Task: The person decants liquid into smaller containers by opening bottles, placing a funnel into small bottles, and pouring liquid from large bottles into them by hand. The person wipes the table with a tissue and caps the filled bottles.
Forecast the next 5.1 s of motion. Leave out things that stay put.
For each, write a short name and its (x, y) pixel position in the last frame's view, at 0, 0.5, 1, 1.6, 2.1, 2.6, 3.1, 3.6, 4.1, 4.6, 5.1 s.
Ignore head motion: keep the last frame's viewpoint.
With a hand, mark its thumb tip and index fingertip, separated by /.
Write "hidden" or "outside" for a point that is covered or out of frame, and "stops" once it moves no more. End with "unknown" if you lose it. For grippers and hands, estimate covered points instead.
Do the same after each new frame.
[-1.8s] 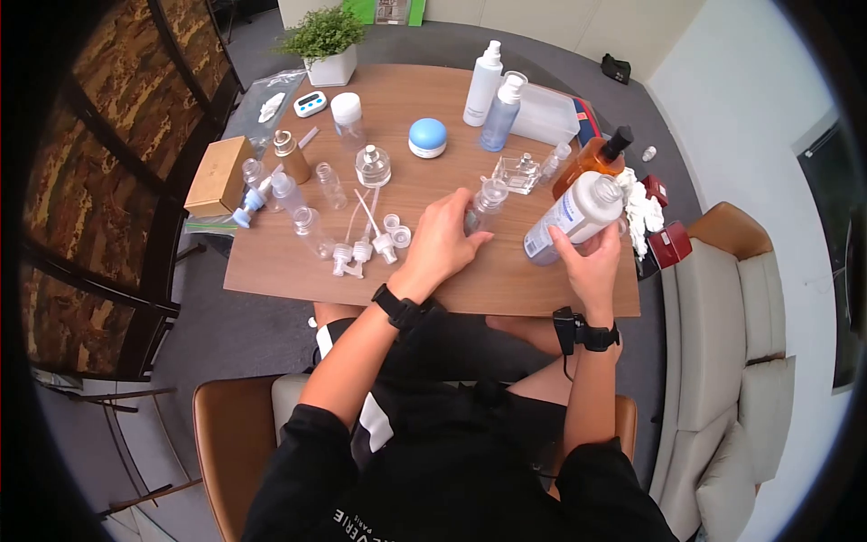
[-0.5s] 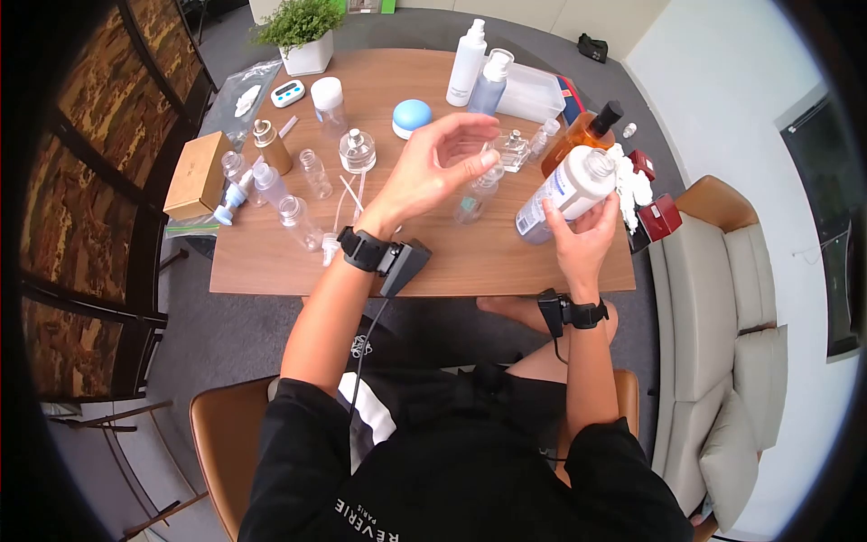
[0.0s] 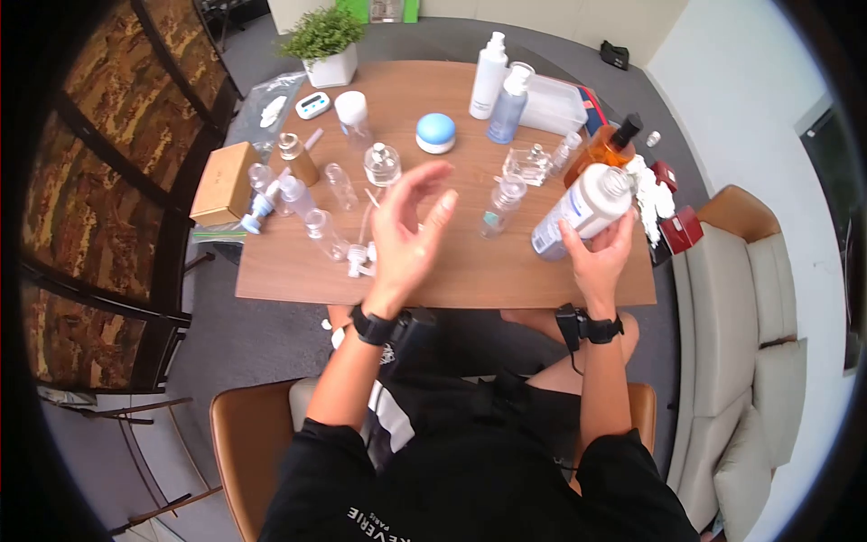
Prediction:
small clear empty bottle: hidden hidden hidden hidden (599, 197) (626, 199) (607, 81) (504, 95) (493, 124) (489, 137) (491, 138)
left hand: (451, 197)/(443, 165) (394, 243)/(399, 237) (221, 269)/(230, 266) (386, 280)/(391, 279) (468, 271)/(467, 280) (474, 269)/(471, 274) stops
right hand: (561, 223)/(603, 192) (566, 232)/(611, 203) (614, 253)/(605, 270) (604, 252)/(602, 262) (603, 220)/(621, 186) (619, 206)/(634, 185) (618, 91)/(606, 54) (522, 99)/(505, 75) (512, 118)/(490, 101) (509, 137)/(487, 118) (540, 68)/(520, 43)

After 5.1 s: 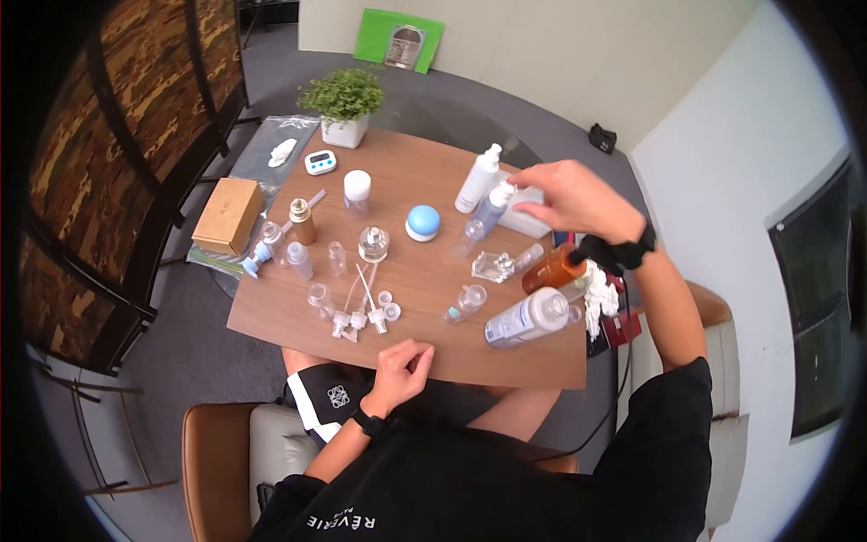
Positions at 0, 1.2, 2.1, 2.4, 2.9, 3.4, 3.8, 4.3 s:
large white labeled bottle: (527, 318) (530, 317) (525, 298) (521, 297) (521, 301) (519, 305) stops
left hand: (431, 350)/(430, 350) (474, 302)/(478, 279) (471, 316)/(465, 273) (468, 323)/(458, 288) (474, 328)/(466, 291) (478, 320)/(480, 292) stops
right hand: (521, 209)/(511, 183) (505, 321)/(551, 290) (503, 316)/(537, 270) (501, 317)/(533, 268) (505, 322)/(531, 274) (503, 327)/(526, 278) (503, 329)/(525, 280) (503, 330)/(520, 282)

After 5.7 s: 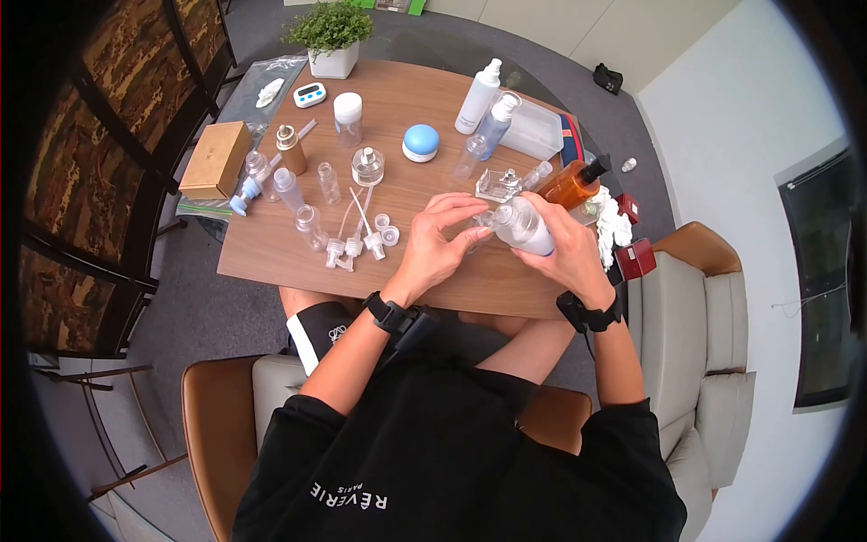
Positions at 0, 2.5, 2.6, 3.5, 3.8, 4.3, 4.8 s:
large white labeled bottle: (523, 226) (523, 226) (524, 226) (527, 225) (532, 224) (557, 227) (561, 236)
right hand: (522, 249)/(527, 194) (522, 246)/(527, 194) (523, 245)/(527, 193) (521, 249)/(531, 193) (520, 247)/(539, 191) (534, 231)/(575, 191) (540, 244)/(576, 214)

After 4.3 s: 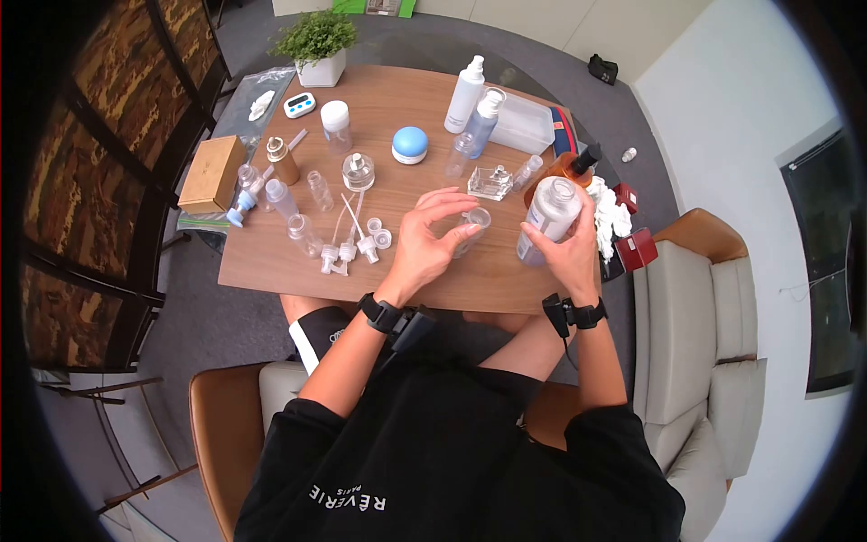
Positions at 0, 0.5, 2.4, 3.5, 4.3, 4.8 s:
large white labeled bottle: (547, 221) (554, 230) (519, 228) stops
right hand: (524, 226)/(564, 183) (532, 239)/(568, 207) (516, 252)/(525, 197) (523, 249)/(524, 195) (521, 250)/(525, 195) (517, 252)/(526, 198)

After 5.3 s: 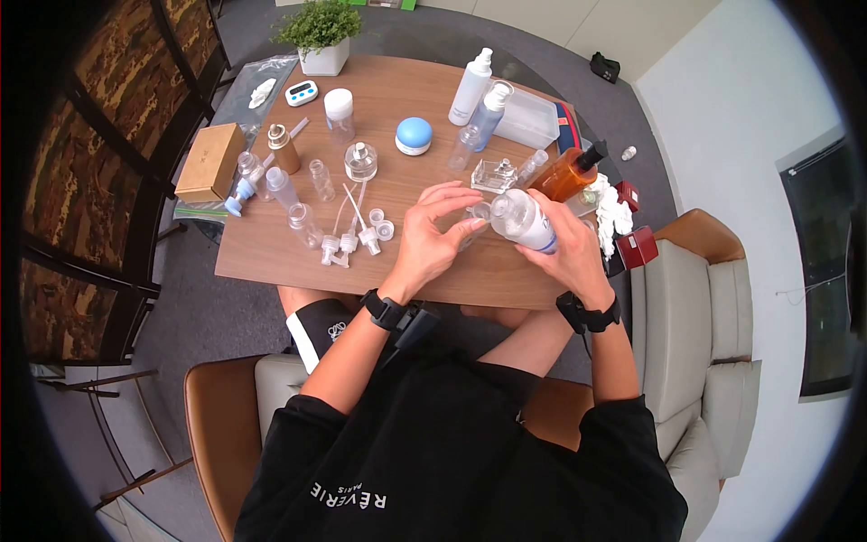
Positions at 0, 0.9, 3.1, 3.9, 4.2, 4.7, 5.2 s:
large white labeled bottle: (523, 221) hidden (524, 221) (524, 221) (540, 215) (548, 210) (548, 211)

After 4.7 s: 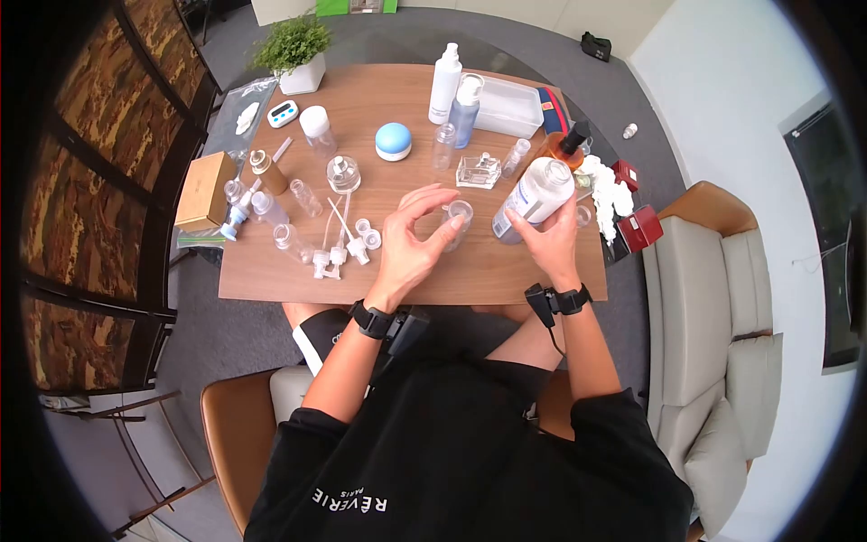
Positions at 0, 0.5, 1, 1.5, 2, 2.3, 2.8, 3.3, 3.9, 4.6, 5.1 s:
left hand: (459, 222)/(456, 197) (401, 252)/(409, 258) (411, 253)/(412, 262) (412, 253)/(412, 261) (420, 258)/(418, 262) (414, 276)/(415, 264) (366, 285)/(355, 261) (431, 275)/(430, 260) (434, 252)/(429, 232) (420, 257)/(418, 258) (417, 255)/(417, 257)
right hand: (508, 212)/(545, 177) (573, 246)/(569, 232) (572, 244)/(563, 261) (561, 242)/(557, 254) (543, 246)/(544, 249) (542, 248)/(542, 252) (540, 247)/(541, 252) (541, 249)/(543, 253) (542, 249)/(543, 253) (633, 248)/(641, 237) (628, 196)/(638, 196)

